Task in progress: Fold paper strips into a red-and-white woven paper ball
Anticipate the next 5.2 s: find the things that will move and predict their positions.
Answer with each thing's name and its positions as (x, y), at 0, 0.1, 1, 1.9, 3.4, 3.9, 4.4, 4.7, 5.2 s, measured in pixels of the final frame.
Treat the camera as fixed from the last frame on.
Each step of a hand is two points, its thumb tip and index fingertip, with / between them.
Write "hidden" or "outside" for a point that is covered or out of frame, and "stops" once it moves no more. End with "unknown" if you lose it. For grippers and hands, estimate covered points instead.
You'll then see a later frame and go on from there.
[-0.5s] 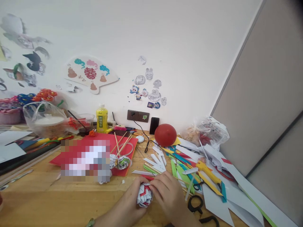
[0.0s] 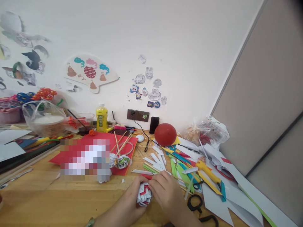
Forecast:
right hand: (150, 183)/(148, 187) (151, 183)/(149, 188) (150, 182)/(147, 185) (153, 183)/(153, 191) (151, 183)/(148, 182) (152, 181)/(149, 177) (152, 183)/(147, 181) (152, 183)/(147, 179) (152, 182)/(147, 182)

